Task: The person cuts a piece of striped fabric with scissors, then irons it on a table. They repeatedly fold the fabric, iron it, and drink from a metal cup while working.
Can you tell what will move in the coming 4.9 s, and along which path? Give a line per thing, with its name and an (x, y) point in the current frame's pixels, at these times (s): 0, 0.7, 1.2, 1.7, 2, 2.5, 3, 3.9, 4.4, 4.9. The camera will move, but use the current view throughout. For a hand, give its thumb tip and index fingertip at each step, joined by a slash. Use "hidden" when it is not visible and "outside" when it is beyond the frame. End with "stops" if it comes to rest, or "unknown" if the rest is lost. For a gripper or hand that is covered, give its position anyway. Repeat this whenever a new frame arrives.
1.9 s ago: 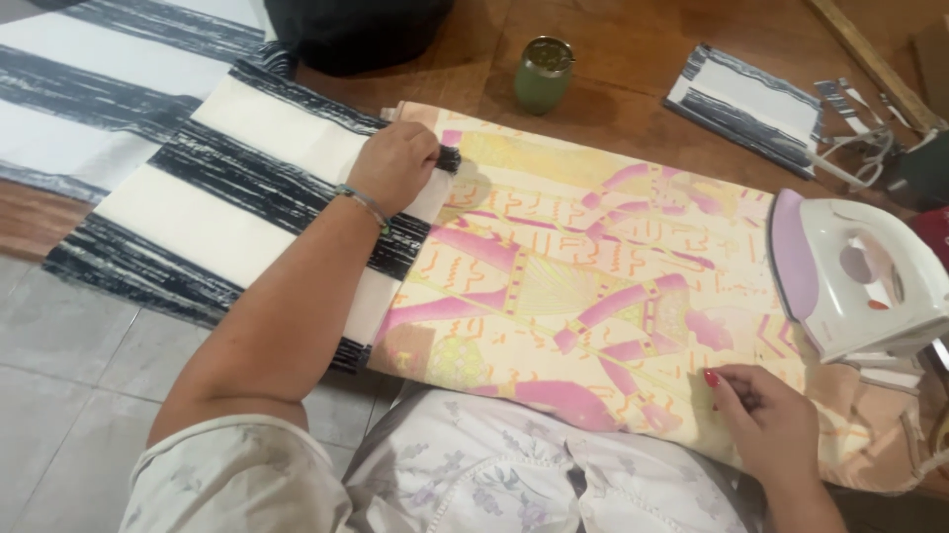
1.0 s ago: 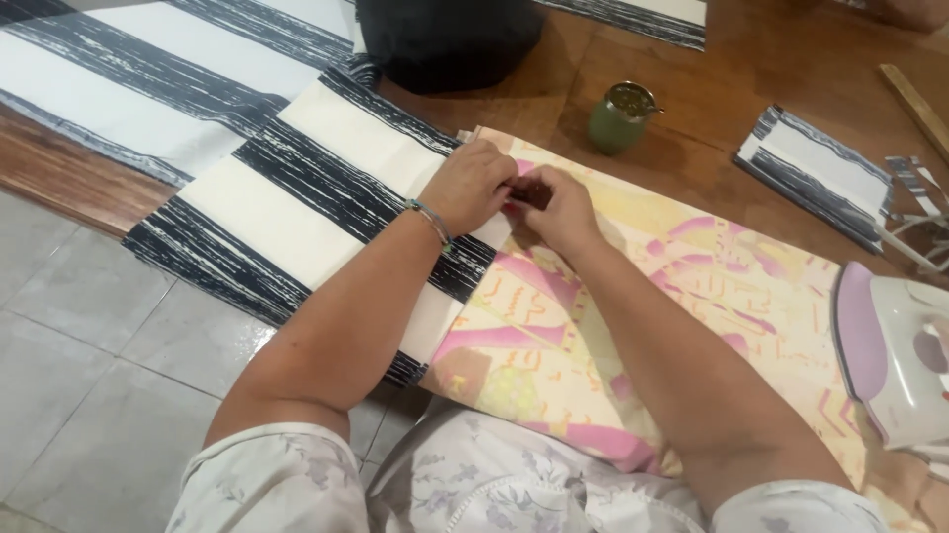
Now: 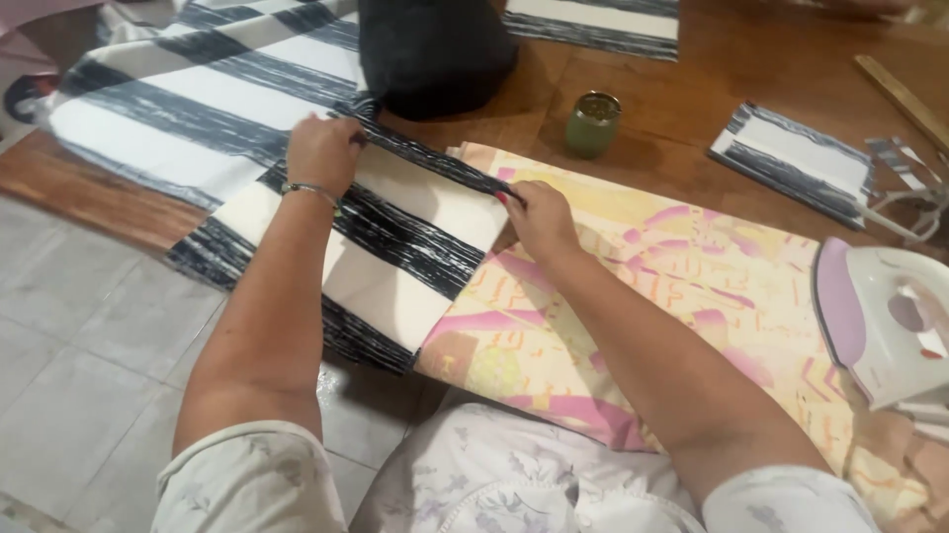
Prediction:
black and white striped fabric piece: (363, 244) (338, 213) (367, 229) (341, 238) (344, 239) (374, 268) (389, 271) (675, 325) (687, 369) (638, 341)
left hand: (357, 142)/(359, 132) (476, 202)/(478, 190) (317, 153)/(328, 144) (454, 216)/(472, 179) (478, 238)/(482, 228) (349, 139)/(355, 115) (404, 210)/(424, 195) (498, 339)/(501, 250) (509, 200)/(513, 203) (559, 206)/(544, 203)
right hand: (500, 207)/(500, 202) (500, 204)/(501, 199) (501, 211)/(495, 207) (512, 215)/(510, 206) (504, 243)/(500, 233) (504, 258)/(507, 250) (510, 244)/(509, 237) outside outside (810, 266)/(822, 242)

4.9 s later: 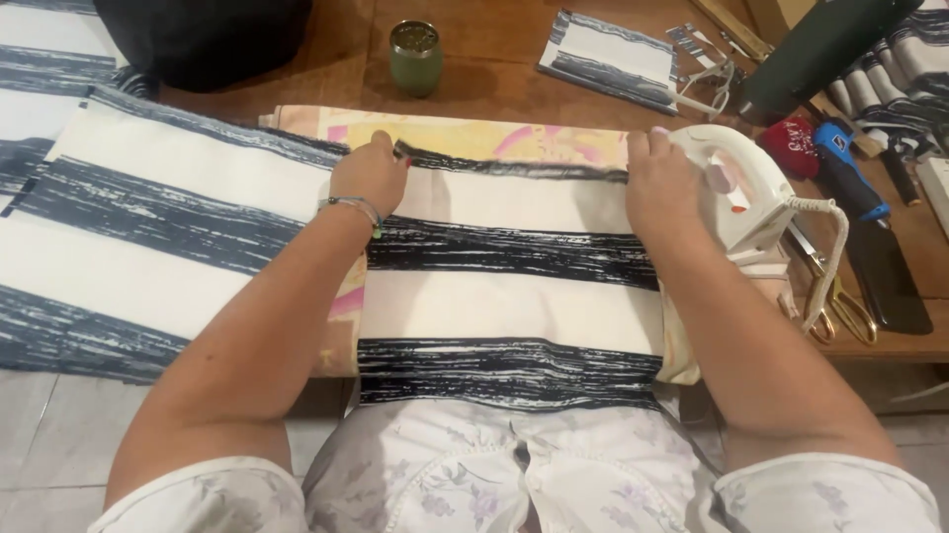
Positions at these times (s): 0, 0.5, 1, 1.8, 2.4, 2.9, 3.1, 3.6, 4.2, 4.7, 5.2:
white and lilac iron: (733, 185) (707, 181) (586, 191) (584, 152) (475, 142) (431, 133) (434, 119) (443, 117) (598, 164) (665, 188) (466, 163)
green metal mate cup: (415, 58) (415, 58) (415, 58) (415, 58) (415, 58) (415, 58) (418, 53) (399, 44) (419, 153) (510, 360) (515, 400)
left hand: (403, 162)/(386, 162) (415, 158)/(397, 157) (409, 151)/(395, 165) (399, 151)/(385, 167) (394, 149)/(383, 163) (384, 78)/(367, 59) (428, 87)/(394, 25) (420, 79)/(393, 20) (443, 212)/(407, 118) (522, 429)/(503, 298) (531, 474)/(507, 339)
right hand: (640, 165)/(644, 140) (724, 174)/(744, 143) (583, 216)/(641, 203) (589, 169)/(641, 151) (489, 157)/(541, 134) (426, 147)/(478, 126) (426, 144)/(475, 123) (425, 141)/(462, 119) (533, 155)/(583, 145) (620, 181)/(674, 170) (455, 161)/(514, 142)

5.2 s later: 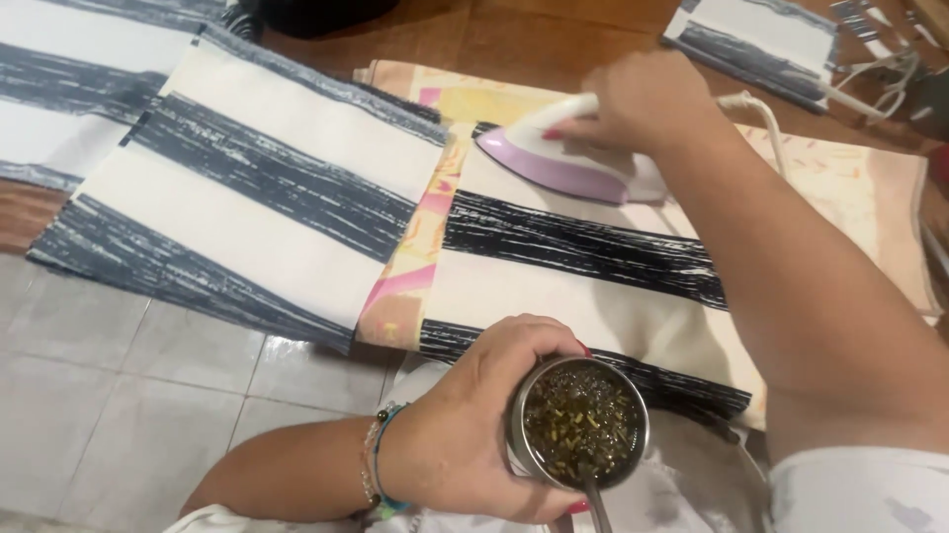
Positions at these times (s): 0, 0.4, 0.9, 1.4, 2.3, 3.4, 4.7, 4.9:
white and lilac iron: (566, 152) (529, 174) (654, 164) (697, 276) (723, 222) (547, 126) (738, 205) (719, 177)
green metal mate cup: (578, 423) (591, 465) (631, 485) (653, 471) (646, 466) (437, 247) stops
left hand: (583, 505)/(580, 356) outside/(591, 387) outside/(631, 409) outside/(656, 398) outside/(650, 396) (464, 286)/(418, 215) (447, 279)/(396, 215) (452, 278)/(400, 215)
right hand: (545, 138)/(614, 123) (506, 160)/(569, 143) (633, 149)/(716, 144) (710, 270)/(771, 258) (718, 207)/(782, 210) (523, 107)/(591, 97) (715, 195)/(814, 202) (696, 163)/(783, 164)

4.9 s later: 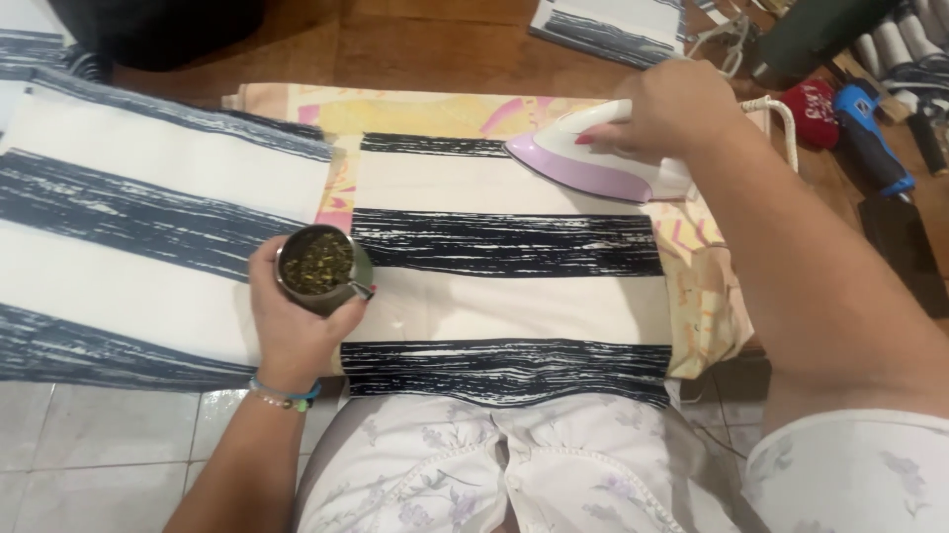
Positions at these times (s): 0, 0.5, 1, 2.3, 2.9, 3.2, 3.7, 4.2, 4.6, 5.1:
white and lilac iron: (596, 154) (414, 133) (508, 139) (701, 117) (688, 100) (745, 125) (745, 125) (745, 125) (748, 115) (600, 87)
green metal mate cup: (322, 268) (328, 267) (324, 267) (313, 37) (287, 20) (296, 27) stops
black and white striped fabric piece: (507, 266) (507, 266) (507, 266) (507, 266) (507, 266) (507, 255) (529, 193) (530, 156) (527, 146) (532, 157)
left hand: (361, 297)/(293, 243) (362, 296)/(301, 241) (352, 302)/(291, 243) (347, 69)/(288, 17) (310, 39)/(239, 20) (419, 151)/(391, 135) (419, 43)/(412, 47) (454, 115)/(446, 69) (420, 237)/(447, 215) (423, 227)/(432, 221)
right hand: (577, 143)/(651, 134) (407, 126)/(468, 106) (428, 124)/(488, 121) (673, 88)/(754, 106) (658, 109)/(714, 86) (595, 158)/(605, 138) (641, 73)/(649, 68) (676, 59)/(688, 25) (733, 112)/(770, 84) (592, 86)/(609, 59)

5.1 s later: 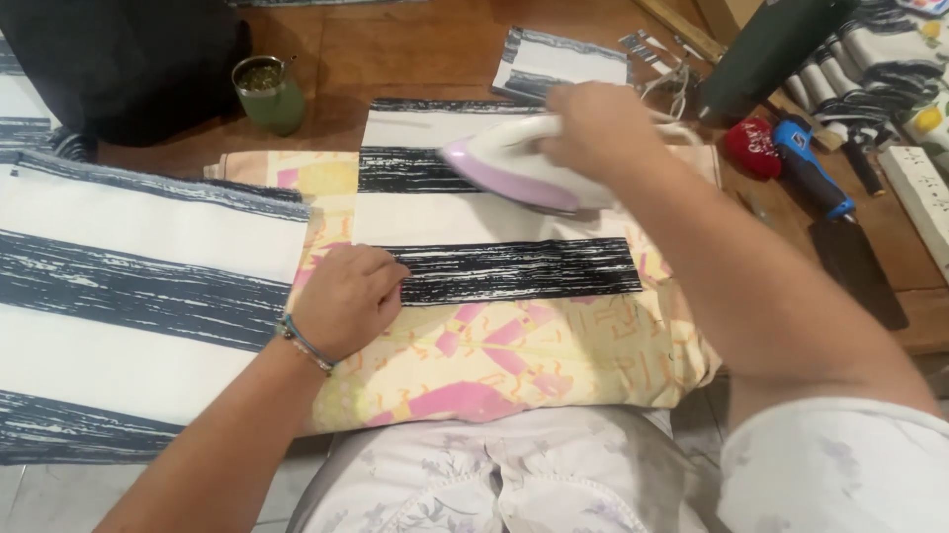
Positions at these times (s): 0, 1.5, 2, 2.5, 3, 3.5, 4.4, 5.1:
white and lilac iron: (531, 166) (533, 234) (380, 189) (414, 282) (504, 255) (586, 214) (748, 144) (680, 218)
black and white striped fabric piece: (497, 210) (483, 199) (483, 199) (483, 199) (483, 199) (483, 199) (483, 199) (474, 201)
left hand: (396, 284)/(404, 277) (349, 239)/(348, 254) (313, 224)/(317, 241) (315, 218)/(316, 237) (331, 222)/(326, 242) (337, 232)/(332, 252) (371, 257)/(369, 256) (366, 255)/(365, 241)
right hand: (545, 145)/(559, 119) (588, 211)/(586, 183) (413, 162)/(430, 150) (455, 246)/(460, 238) (539, 233)/(524, 209) (607, 200)/(610, 177) (737, 196)/(764, 180) (555, 277)/(543, 249)

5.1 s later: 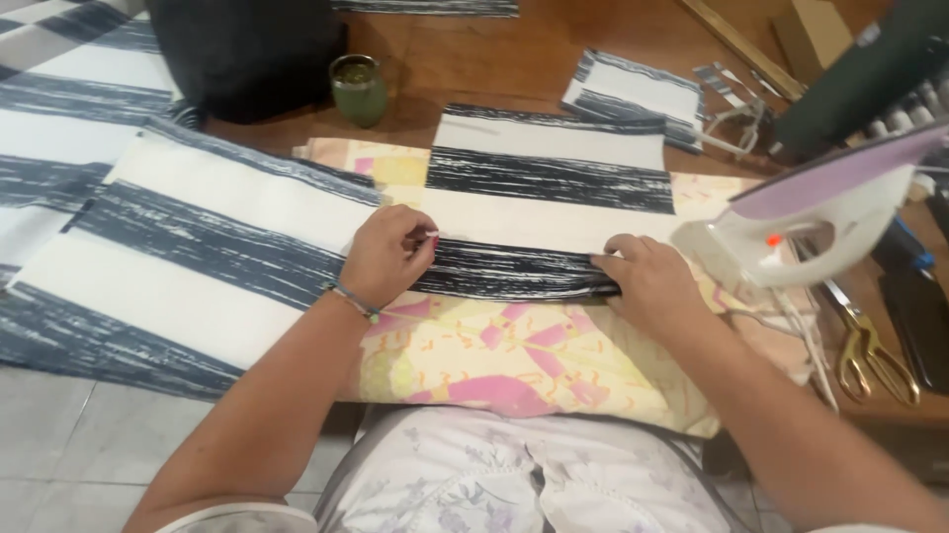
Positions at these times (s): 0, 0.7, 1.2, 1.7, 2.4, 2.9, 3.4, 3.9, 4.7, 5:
black and white striped fabric piece: (541, 204) (577, 54) (570, 31) (570, 31) (570, 31) (570, 31) (570, 31) hidden hidden hidden
black and white striped fabric piece: (178, 259) (178, 259) (195, 264) (190, 257) (184, 261) (227, 266) (490, 306) (611, 100) (558, 205) (562, 221)
left hand: (433, 242)/(434, 230) (435, 235)/(429, 223) (366, 202)/(360, 181) (373, 197)/(366, 180) (362, 183)/(357, 174) (364, 162)/(372, 152) (476, 238)/(437, 225) (456, 58)/(475, 20) (433, 278)/(439, 268) (445, 297)/(442, 274)
right hand: (608, 289)/(600, 260) (577, 97)/(581, 85) (483, 260)/(468, 252) (491, 255)/(481, 247) (490, 256)/(482, 249) (475, 261)/(468, 237) (644, 191)/(629, 174) (773, 117)/(763, 95) (693, 304)/(688, 293) (713, 327)/(708, 314)

